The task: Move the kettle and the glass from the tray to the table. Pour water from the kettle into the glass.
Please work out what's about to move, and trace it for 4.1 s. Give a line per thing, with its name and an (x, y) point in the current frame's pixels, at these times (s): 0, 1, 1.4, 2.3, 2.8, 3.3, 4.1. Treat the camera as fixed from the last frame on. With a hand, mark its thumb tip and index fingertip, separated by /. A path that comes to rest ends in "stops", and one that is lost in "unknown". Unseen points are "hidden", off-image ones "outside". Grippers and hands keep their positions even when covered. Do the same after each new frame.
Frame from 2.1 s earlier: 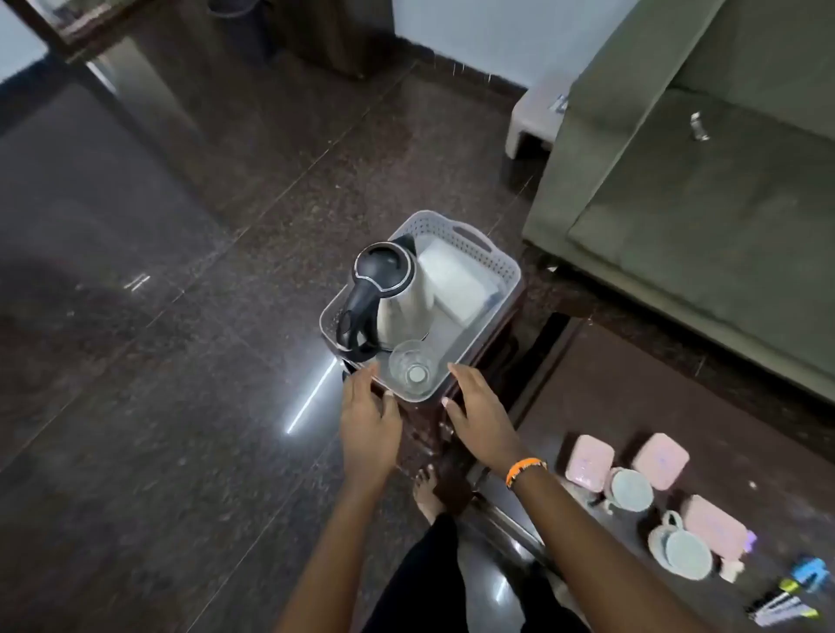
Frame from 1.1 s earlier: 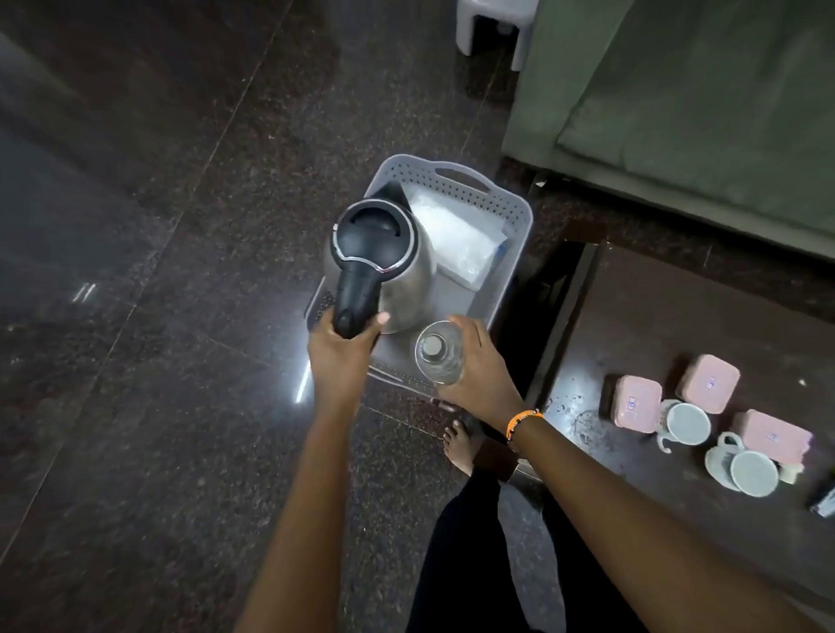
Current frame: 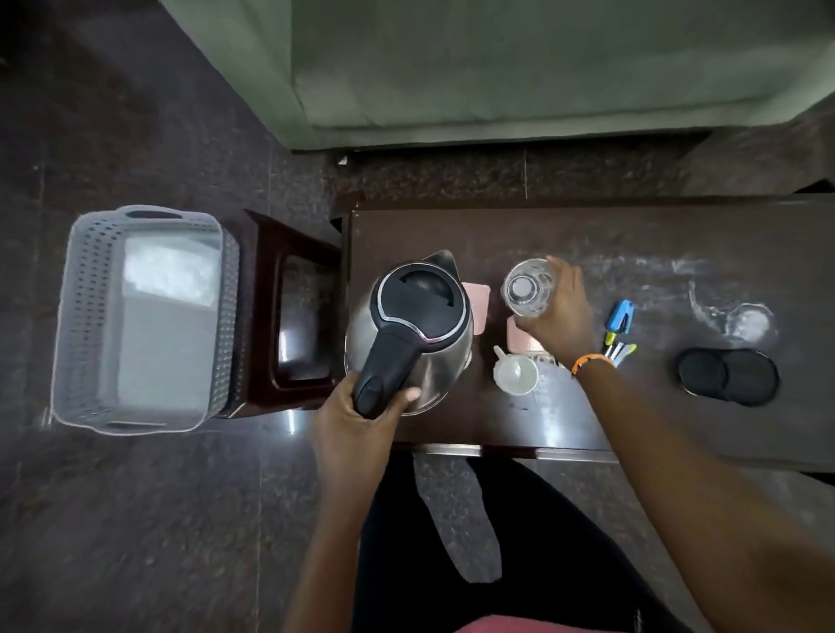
steel kettle with black lid and handle: (410, 333) (494, 337) (519, 335) (547, 326) (552, 326) (551, 327) (539, 334)
left hand: (416, 389)/(387, 389) (498, 387)/(464, 399) (524, 379)/(475, 387) (536, 353)/(492, 369) (539, 350)/(499, 363) (536, 347)/(499, 359) (529, 346)/(493, 359)
right hand: (518, 315)/(543, 263) (518, 329)/(540, 273) (535, 328)/(543, 277) (540, 323)/(542, 276) stops

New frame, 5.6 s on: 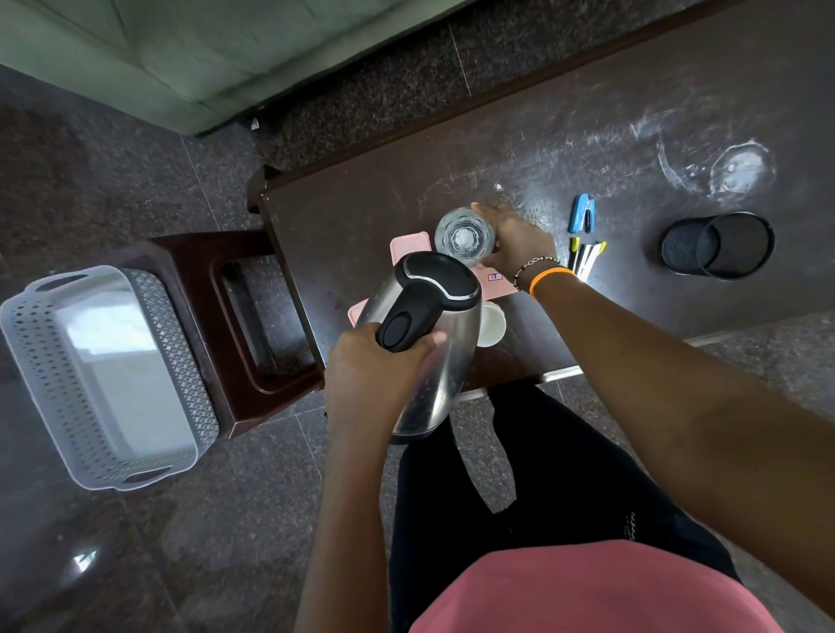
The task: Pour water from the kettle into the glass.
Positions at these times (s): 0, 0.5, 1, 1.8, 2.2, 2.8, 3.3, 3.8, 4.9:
left hand: (442, 330)/(408, 355) (444, 326)/(410, 355) (443, 323)/(410, 348) (441, 323)/(407, 348) (443, 322)/(409, 349) (444, 320)/(411, 347) (444, 318)/(414, 345) (445, 319)/(415, 345) (446, 315)/(418, 339)

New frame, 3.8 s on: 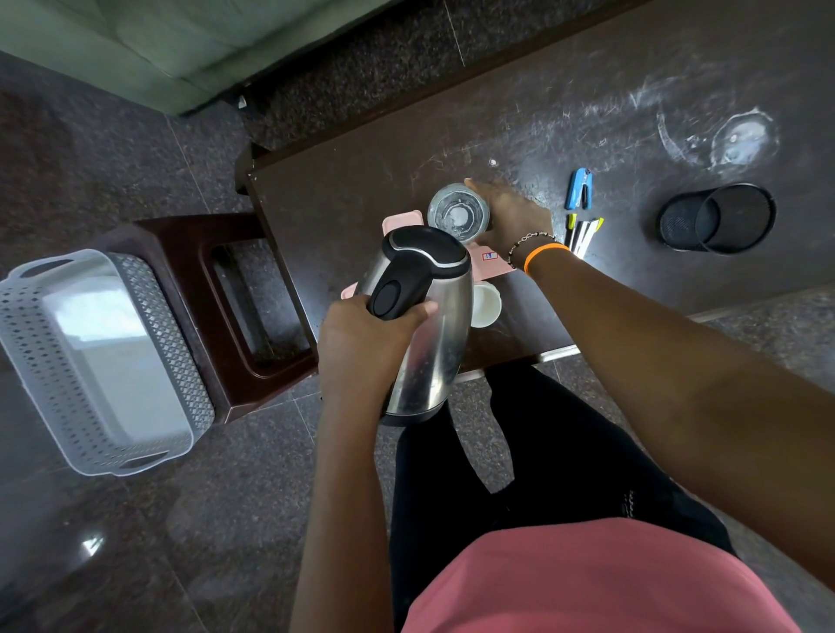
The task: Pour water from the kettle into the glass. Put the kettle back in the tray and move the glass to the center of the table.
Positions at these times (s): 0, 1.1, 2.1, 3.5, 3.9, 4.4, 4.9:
steel kettle with black lid and handle: (414, 318) (412, 317) (413, 316) (416, 315) (416, 311) (406, 310) (335, 327)
left hand: (437, 296)/(406, 324) (437, 293)/(409, 317) (439, 292)/(411, 317) (439, 289)/(410, 311) (435, 301)/(407, 323) (391, 376)/(357, 390) (245, 506)/(230, 492)
right hand: (473, 234)/(468, 180) (469, 231)/(468, 179) (471, 232)/(469, 180) (471, 235)/(469, 180) (472, 236)/(467, 179) (457, 255)/(444, 188) (354, 335)/(335, 320)

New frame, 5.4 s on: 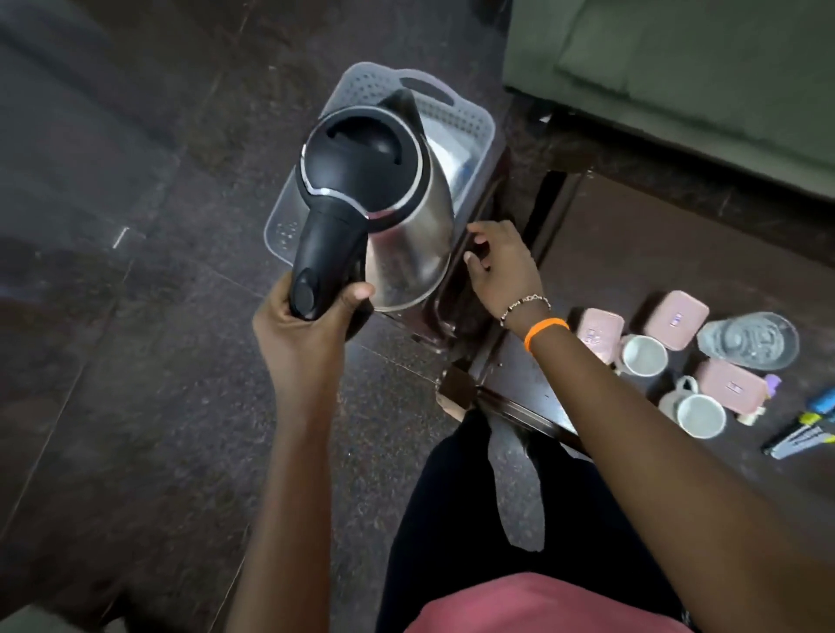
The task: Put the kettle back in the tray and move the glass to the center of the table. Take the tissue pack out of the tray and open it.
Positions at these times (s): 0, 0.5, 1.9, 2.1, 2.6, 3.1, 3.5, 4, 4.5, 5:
steel kettle with black lid and handle: (376, 202) (344, 183) (325, 206) stops
clear drinking glass: (749, 341) (749, 341) (749, 341) (749, 341) (741, 334) (824, 327) (830, 337) stops
left hand: (369, 282)/(345, 280) (322, 211)/(299, 224) (529, 334)/(541, 331) (614, 355)/(626, 356) (730, 378)/(742, 382) (811, 360)/(820, 365) (820, 362)/(834, 369) (749, 336)/(763, 332) (470, 263)/(479, 252) (390, 252)/(399, 243)
right hand: (470, 257)/(467, 233) (447, 228)/(461, 220) (590, 319)/(587, 312) (695, 348)/(701, 329) (745, 367)/(758, 308) (813, 354)/outside (823, 361)/outside (760, 344)/(763, 313) (520, 252)/(505, 241) (430, 219)/(426, 205)

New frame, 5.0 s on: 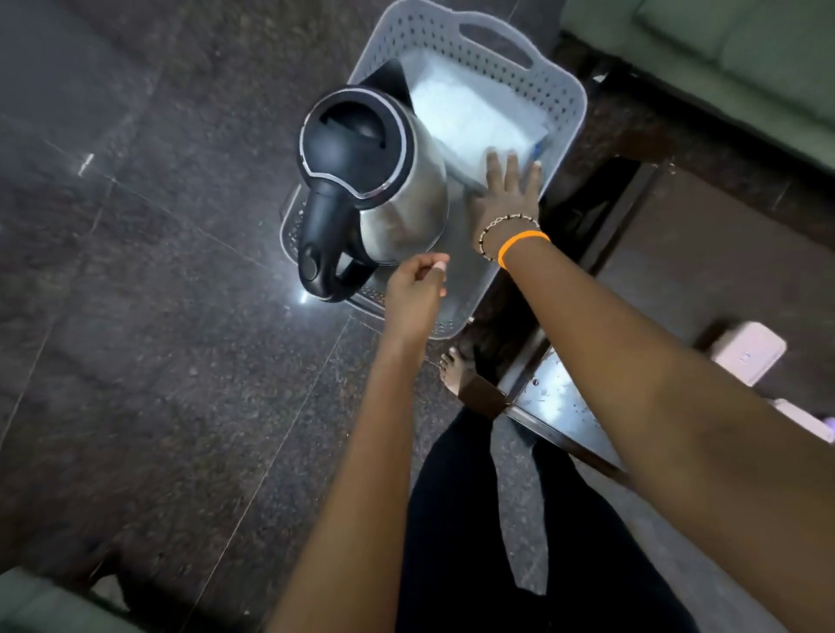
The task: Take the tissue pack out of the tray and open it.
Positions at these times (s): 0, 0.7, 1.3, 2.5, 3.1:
clear zip bag of tissues with blue seal: (475, 117) (626, 198) outside outside outside
left hand: (439, 266)/(451, 256) (572, 262)/(572, 255) outside outside outside
right hand: (482, 217)/(476, 195) (691, 272)/(697, 245) outside outside outside

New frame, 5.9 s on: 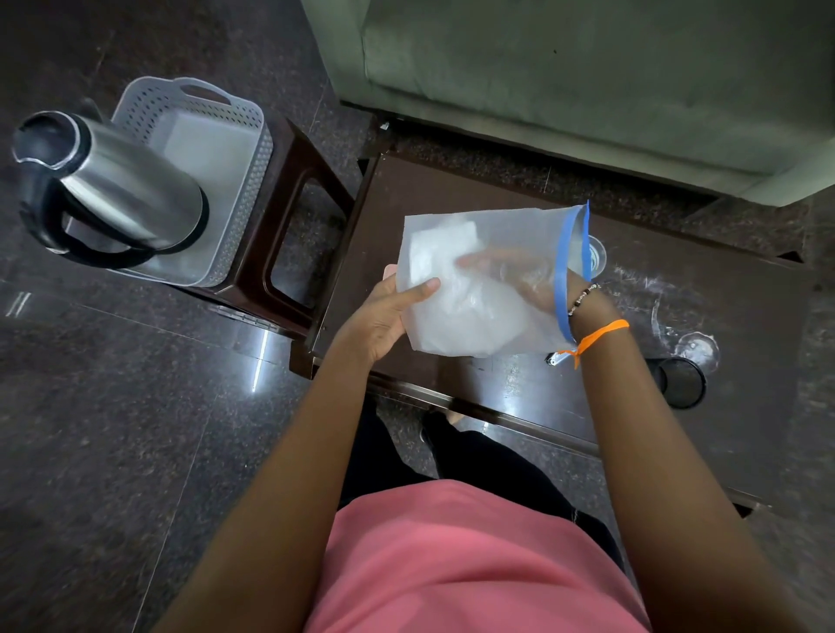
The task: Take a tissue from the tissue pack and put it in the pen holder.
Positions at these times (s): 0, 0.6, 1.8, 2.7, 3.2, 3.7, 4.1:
clear zip bag of tissues with blue seal: (489, 281) (483, 275) (472, 287) (553, 351) (564, 371) (575, 350) (553, 367)
white folded tissue: hidden (522, 255) (514, 296) (693, 380) (684, 384) (688, 378) (688, 378)
left hand: (441, 283)/(440, 270) (431, 277)/(424, 268) (443, 283)/(474, 285) (505, 349)/(527, 331) (524, 375)/(516, 336) (545, 371)/(522, 338) (507, 323)/(504, 334)

